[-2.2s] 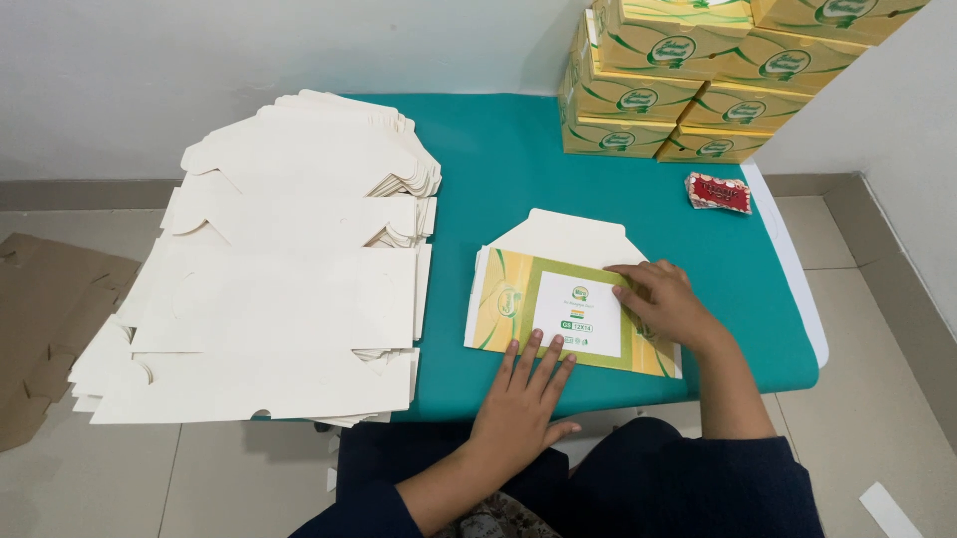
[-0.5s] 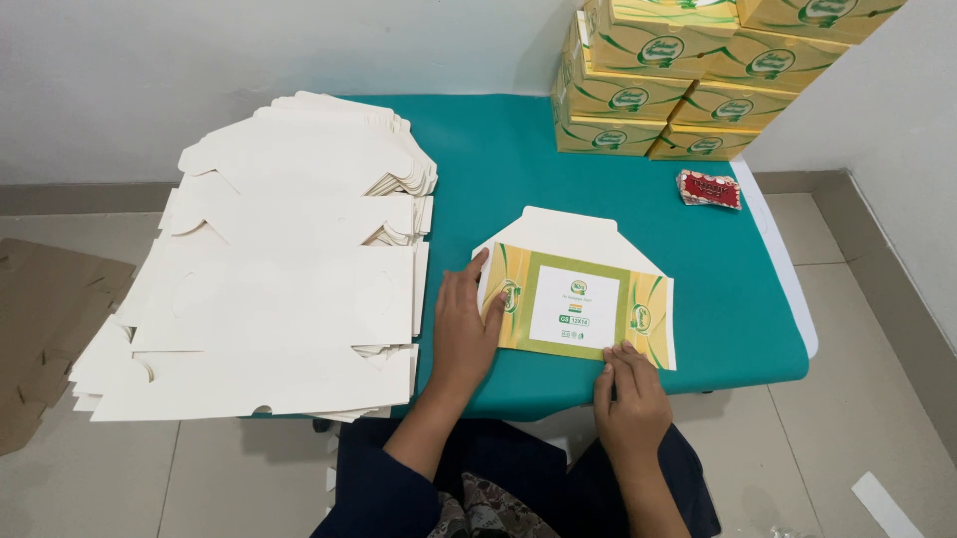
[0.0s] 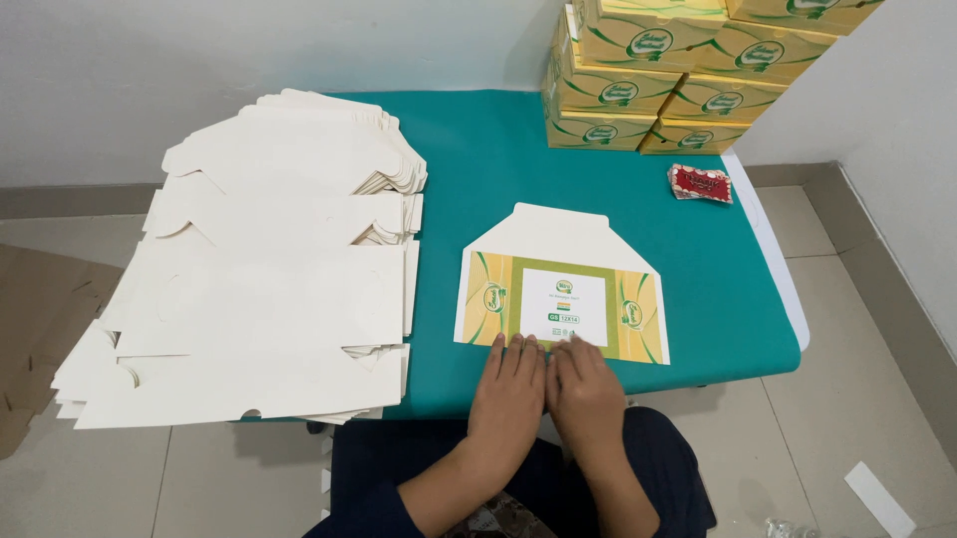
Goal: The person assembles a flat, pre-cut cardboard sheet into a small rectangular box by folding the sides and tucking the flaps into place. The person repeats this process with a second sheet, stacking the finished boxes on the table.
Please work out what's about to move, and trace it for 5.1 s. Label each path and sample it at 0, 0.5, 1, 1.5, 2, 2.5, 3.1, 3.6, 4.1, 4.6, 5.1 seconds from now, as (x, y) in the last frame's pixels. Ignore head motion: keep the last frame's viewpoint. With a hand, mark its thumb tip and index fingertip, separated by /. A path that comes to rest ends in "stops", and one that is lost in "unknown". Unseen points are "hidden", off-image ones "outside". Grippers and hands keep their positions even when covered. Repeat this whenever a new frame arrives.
yellow and white cardboard box blank: (561, 290) (561, 289) (558, 288) (565, 287) (571, 295) (608, 324) (566, 280) (565, 283) (565, 282) (564, 281) (681, 237)
left hand: (537, 386)/(543, 344) (556, 418)/(541, 344) (530, 392)/(541, 345) (515, 353)/(461, 290) (506, 356)/(493, 311) (519, 392)/(517, 347) (521, 328)/(507, 281) (539, 416)/(532, 346) (536, 416)/(537, 352) (511, 415)/(490, 350) (507, 434)/(494, 363)
right hand: (553, 355)/(552, 350) (666, 360)/(652, 357) (547, 356)/(541, 352) (589, 368)/(637, 329) (629, 362)/(669, 328) (729, 376)/(729, 354) (573, 358)/(573, 330) (601, 357)/(590, 353) (537, 362)/(536, 357) (667, 306)/(684, 286) (775, 312)/(781, 301)

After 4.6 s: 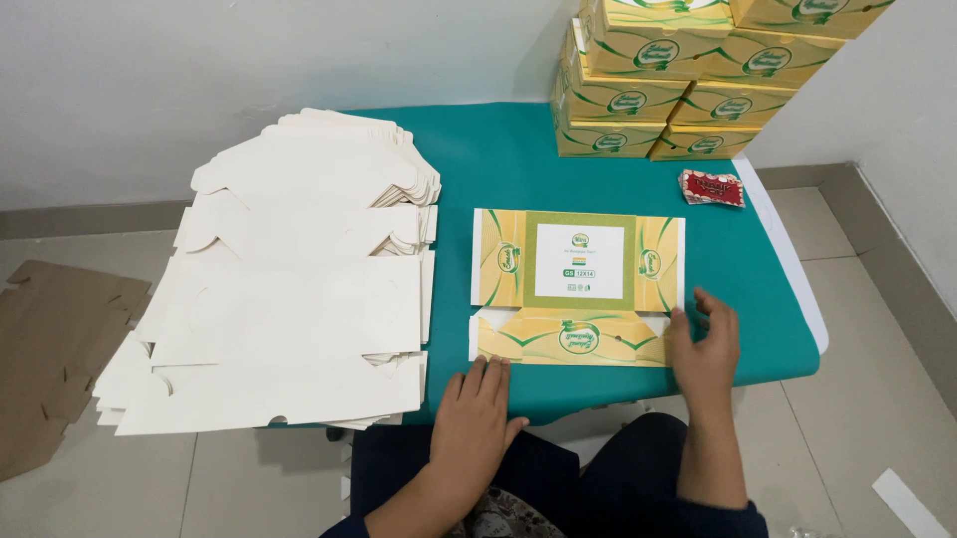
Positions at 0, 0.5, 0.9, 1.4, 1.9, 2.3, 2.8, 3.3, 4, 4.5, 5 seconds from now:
yellow and white cardboard box blank: (577, 288) (692, 243) (649, 300) (621, 305) (613, 301) stops
left hand: (527, 422)/(505, 357) (523, 441)/(510, 370) (523, 404)/(491, 339) (512, 379)/(510, 360) (498, 342)/(493, 322) (513, 389)/(504, 344) (502, 389)/(504, 344) (503, 389)/(505, 344) (509, 394)/(523, 349) (518, 397)/(528, 347) (529, 389)/(528, 346)
right hand: (680, 311)/(697, 291) (789, 315)/(795, 304) (620, 379)/(589, 360) (559, 398)/(545, 376) (522, 391)/(511, 352) (515, 385)/(507, 349) (508, 366)/(504, 337) (512, 375)/(508, 342) (572, 402)/(557, 372) (562, 339)/(557, 328) (610, 355)/(591, 349)

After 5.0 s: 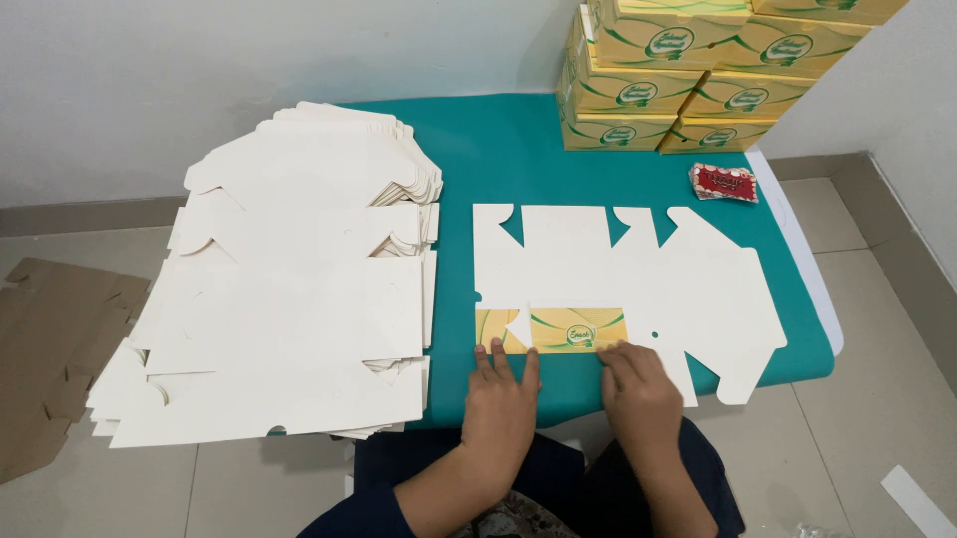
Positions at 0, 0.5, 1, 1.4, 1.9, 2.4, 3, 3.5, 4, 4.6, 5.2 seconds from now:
left hand: (535, 392)/(533, 347) (540, 390)/(534, 344) (605, 426)/(642, 349) (617, 421)/(639, 347) (622, 383)/(640, 340) (622, 385)/(638, 342) (624, 408)/(641, 343) (620, 393)/(642, 346) (613, 423)/(621, 354) (626, 408)/(595, 359) (584, 337)/(583, 312)
right hand: (618, 359)/(599, 353) (621, 353)/(614, 366) (623, 385)/(618, 362) (696, 364)/(724, 333) (647, 346)/(651, 338) (655, 357)/(655, 346) (758, 370)/(796, 368) (732, 345)/(736, 321) (717, 349)/(731, 325) (772, 381)/(748, 355) (715, 430)/(709, 414)

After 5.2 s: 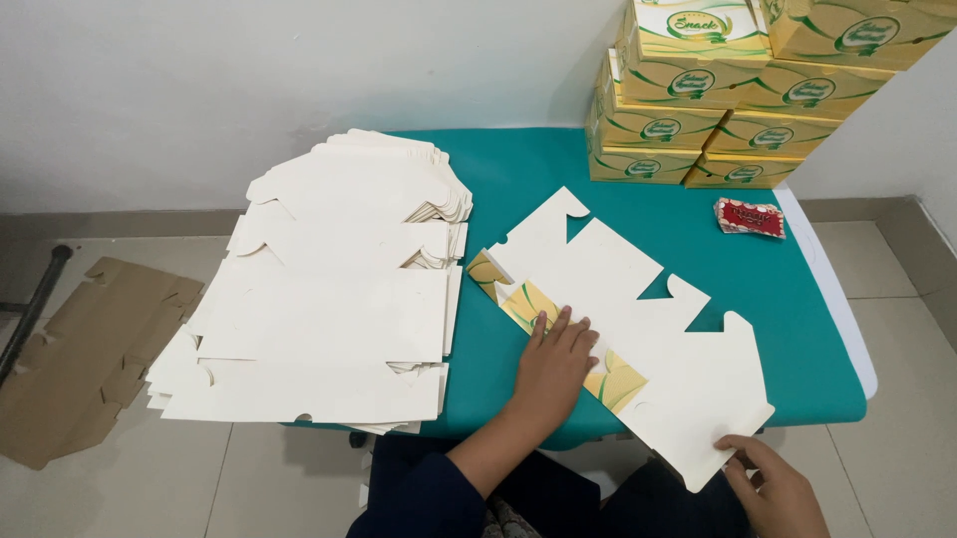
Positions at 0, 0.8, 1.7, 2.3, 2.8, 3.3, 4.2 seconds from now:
yellow and white cardboard box blank: (625, 333) (598, 308) (587, 306) (595, 313) (563, 278) (569, 273) (571, 268)
left hand: (593, 358)/(594, 334) (576, 466)/(568, 407) (537, 438)/(560, 405) (546, 450)/(559, 408) (535, 400)/(535, 368) (524, 376)/(532, 365) (535, 378)/(538, 354)
right hand: (726, 465)/(721, 449) (592, 447)/(592, 449) (581, 393)/(571, 445) (557, 419)/(574, 444) (557, 408)/(564, 398) (527, 398)/(530, 383) (622, 380)/(621, 339)

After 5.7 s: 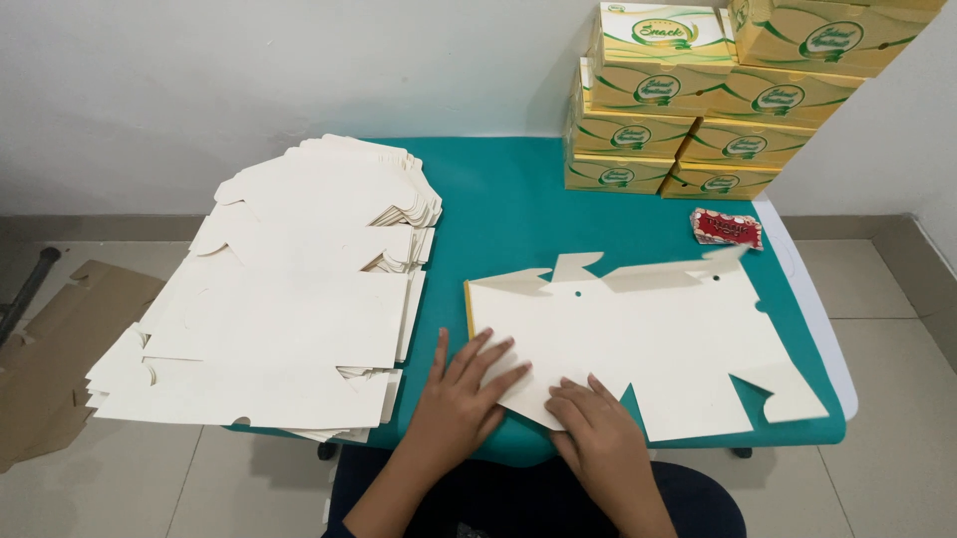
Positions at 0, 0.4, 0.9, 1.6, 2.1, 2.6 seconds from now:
yellow and white cardboard box blank: (646, 347) (637, 340) (625, 347) stops
left hand: (501, 402)/(529, 365) (487, 371)/(471, 339) (472, 369)/(468, 366) (468, 372)/(468, 365) (476, 371)/(481, 357) (549, 406)/(556, 376)
right hand: (551, 427)/(548, 409) (533, 367)/(553, 328) (484, 386)/(475, 365) (516, 397)/(497, 374) (531, 408)/(526, 380) (561, 463)/(556, 401)

